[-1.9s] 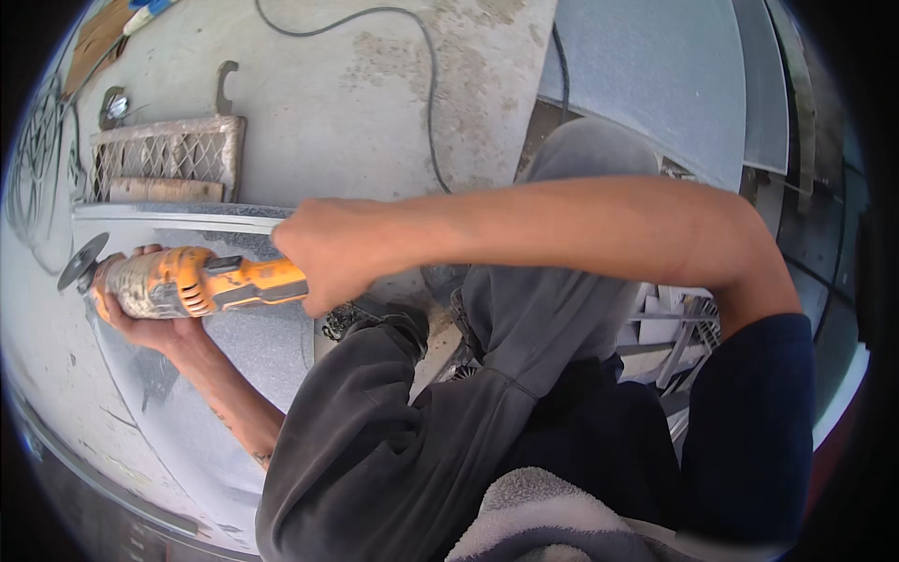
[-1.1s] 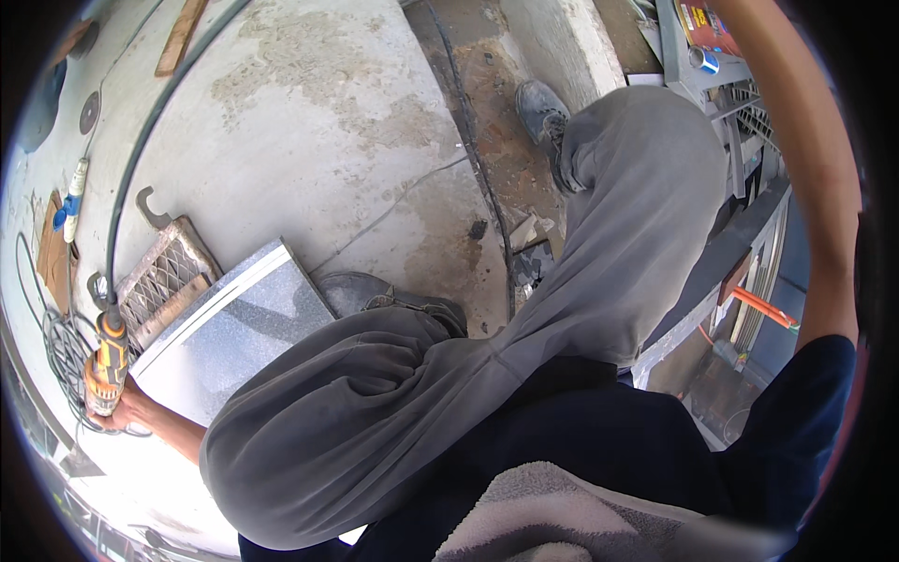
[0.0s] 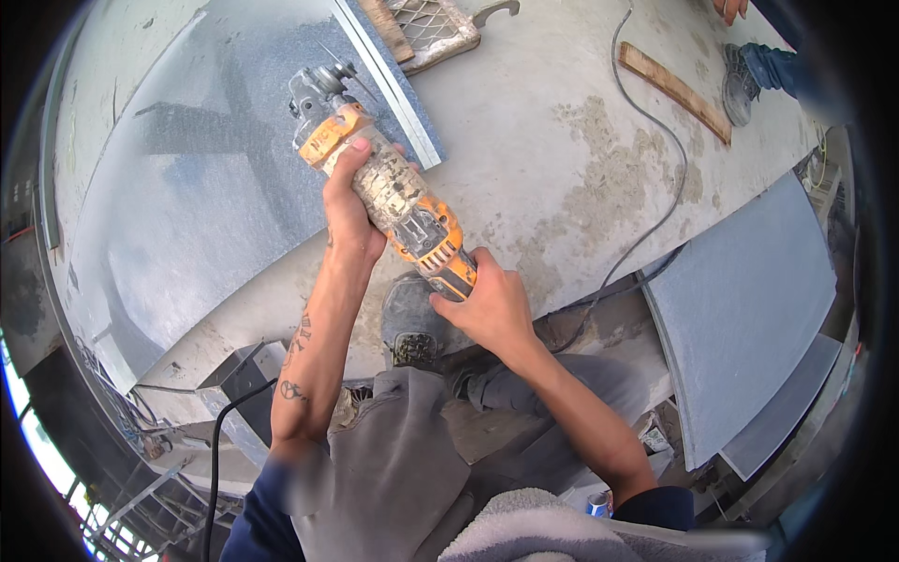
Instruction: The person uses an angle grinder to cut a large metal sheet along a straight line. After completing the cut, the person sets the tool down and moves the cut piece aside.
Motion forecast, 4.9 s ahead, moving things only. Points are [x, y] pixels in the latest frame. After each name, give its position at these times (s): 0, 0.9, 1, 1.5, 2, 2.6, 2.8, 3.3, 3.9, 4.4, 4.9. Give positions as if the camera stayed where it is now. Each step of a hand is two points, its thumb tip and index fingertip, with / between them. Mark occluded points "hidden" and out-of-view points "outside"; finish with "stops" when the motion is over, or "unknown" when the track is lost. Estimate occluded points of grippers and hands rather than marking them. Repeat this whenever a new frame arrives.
orange corded angle grinder: [391, 194] [405, 202] [406, 201] [406, 196] [408, 198] [394, 169] [402, 183] [402, 180] [409, 193] [412, 201] [416, 209]
left hand: [358, 140]/[377, 135] [384, 148]/[408, 148] [383, 146]/[410, 147] [382, 143]/[409, 144] [383, 142]/[410, 146] [370, 112]/[400, 121] [377, 123]/[404, 128] [378, 125]/[407, 132] [384, 138]/[412, 144] [388, 146]/[416, 151] [392, 154]/[420, 158]
right hand: [438, 296]/[466, 273] [438, 320]/[457, 317] [437, 320]/[456, 316] [437, 316]/[455, 312] [442, 316]/[461, 311] [428, 298]/[453, 302] [435, 308]/[458, 312] [436, 311]/[459, 314] [442, 323]/[465, 325] [445, 329]/[466, 330] [449, 337]/[469, 337]

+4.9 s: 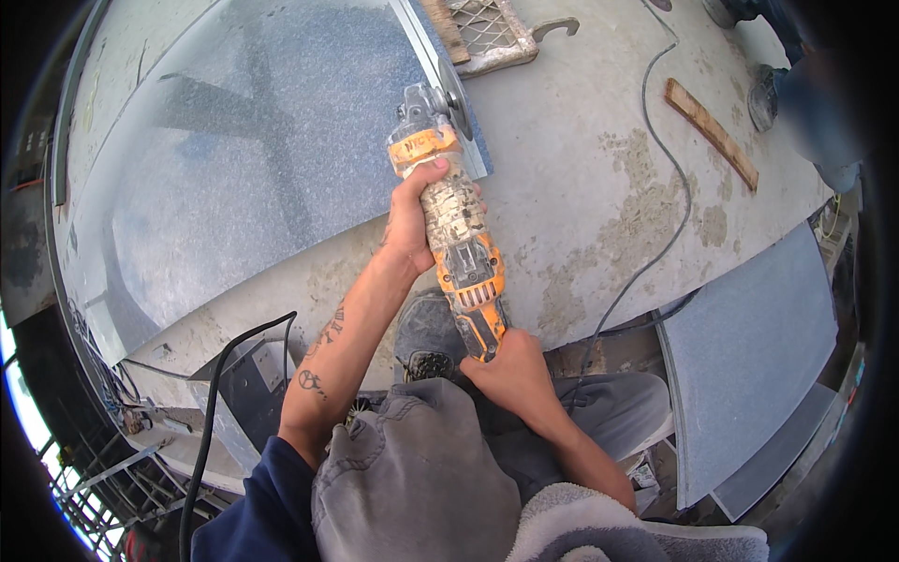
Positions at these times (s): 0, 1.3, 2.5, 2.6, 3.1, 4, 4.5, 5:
orange corded angle grinder: [455, 221] [456, 225] [445, 196] [447, 202] [460, 233] [462, 243] [465, 250] [467, 258]
left hand: [439, 158]/[463, 167] [442, 163]/[465, 174] [429, 132]/[452, 143] [429, 138]/[455, 149] [442, 172]/[467, 182] [448, 186]/[472, 197] [450, 195]/[475, 207] [452, 204]/[477, 215]
right hand: [471, 359]/[490, 361] [473, 363]/[494, 365] [462, 336]/[487, 341] [463, 343]/[488, 347] [478, 369]/[497, 373] [475, 379]/[498, 380] [477, 386]/[498, 385] [481, 391]/[501, 392]

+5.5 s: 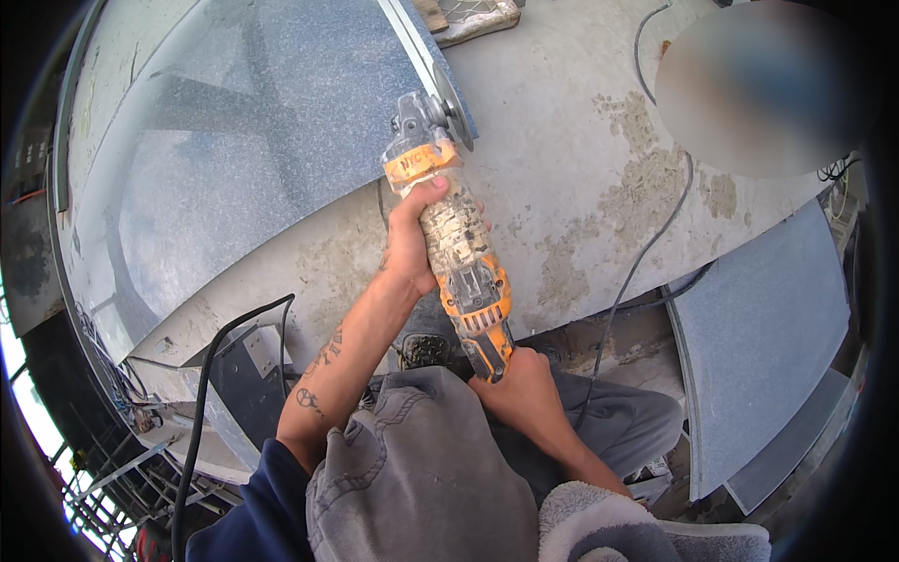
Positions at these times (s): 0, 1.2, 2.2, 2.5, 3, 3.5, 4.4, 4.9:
orange corded angle grinder: [457, 236] [429, 167] [419, 141] [434, 178] [420, 143] [446, 205] [439, 191] [436, 189]
left hand: [438, 177]/[466, 187] [408, 104]/[438, 117] [399, 82]/[429, 97] [411, 114]/[443, 127] [401, 85]/[429, 100] [421, 139]/[452, 152] [416, 127]/[445, 138] [414, 125]/[443, 134]
right hand: [473, 378]/[494, 377] [458, 321]/[483, 325] [448, 295]/[476, 304] [459, 329]/[484, 337] [446, 297]/[473, 307] [467, 351]/[492, 359] [461, 339]/[488, 348] [460, 337]/[485, 344]

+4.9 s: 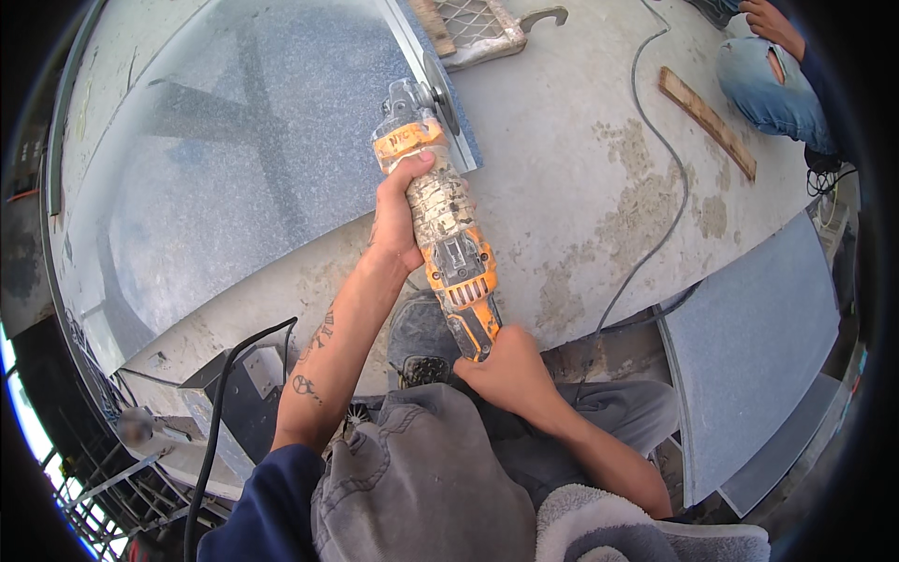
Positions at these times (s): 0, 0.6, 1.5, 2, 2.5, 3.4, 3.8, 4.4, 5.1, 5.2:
orange corded angle grinder: [442, 218] [437, 197] [440, 210] [451, 233] [457, 250] [459, 251] [441, 205] [456, 252] [460, 265] [460, 265]
left hand: [422, 154]/[448, 161] [418, 135]/[445, 147] [423, 147]/[449, 155] [431, 171]/[457, 177] [441, 192]/[465, 201] [439, 189]/[464, 195] [423, 144]/[448, 153] [439, 194]/[466, 204] [447, 210]/[470, 216] [447, 211]/[470, 217]
right hand: [464, 361]/[487, 367] [462, 345]/[487, 354] [462, 356]/[486, 360] [467, 372]/[492, 378] [475, 389]/[494, 390] [474, 385]/[496, 386] [463, 350]/[487, 356] [470, 389]/[495, 386] [476, 398]/[494, 393] [476, 397]/[493, 394]

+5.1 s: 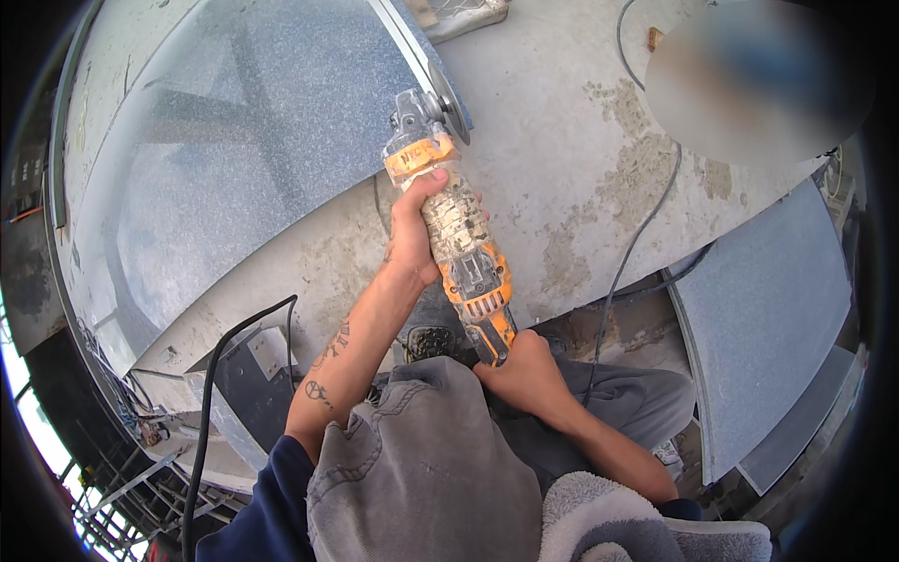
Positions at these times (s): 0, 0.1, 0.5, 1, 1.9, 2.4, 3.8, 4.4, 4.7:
orange corded angle grinder: [457, 228] [457, 228] [457, 227] [432, 167] [451, 209] [441, 184] [457, 223] [459, 225] [456, 217]
left hand: [438, 170]/[464, 179] [438, 171]/[464, 180] [437, 169]/[463, 177] [412, 108]/[436, 117] [429, 150]/[456, 161] [419, 128]/[446, 138] [435, 169]/[463, 179] [438, 171]/[463, 179] [435, 163]/[463, 174]
right hand: [482, 367]/[501, 363] [482, 367]/[500, 363] [482, 365]/[503, 362] [463, 316]/[490, 323] [476, 350]/[501, 353] [469, 330]/[494, 333] [483, 362]/[507, 358] stops

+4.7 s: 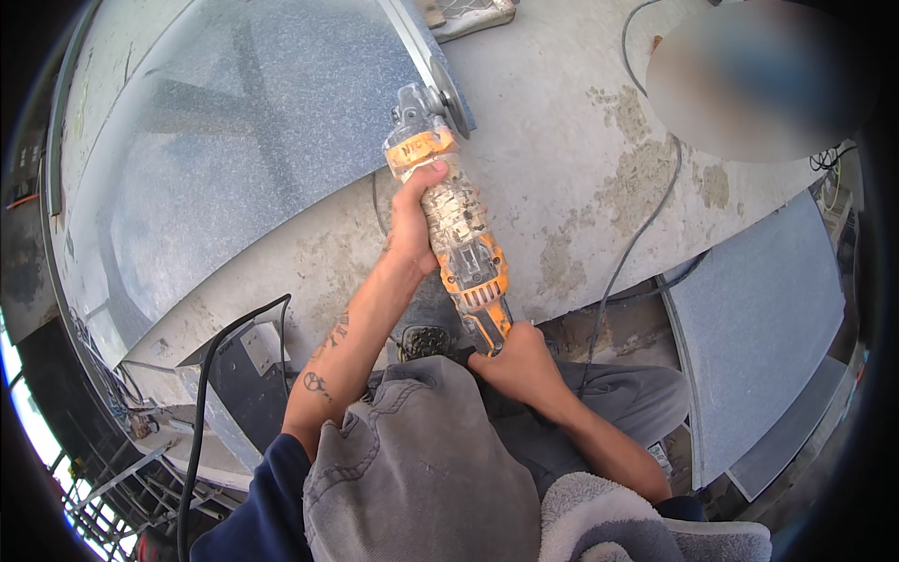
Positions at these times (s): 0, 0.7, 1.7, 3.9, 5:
orange corded angle grinder: [455, 216] [454, 214] [453, 211] [527, 133] [587, 33]
left hand: [437, 162]/[463, 174] [435, 159]/[461, 170] [435, 157]/[460, 166] [536, 99]/[530, 100] [525, 138]/[512, 106]
right hand: [477, 356]/[498, 357] [477, 351]/[497, 353] [478, 348]/[496, 350] [534, 276]/[558, 252] [593, 138]/[604, 140]

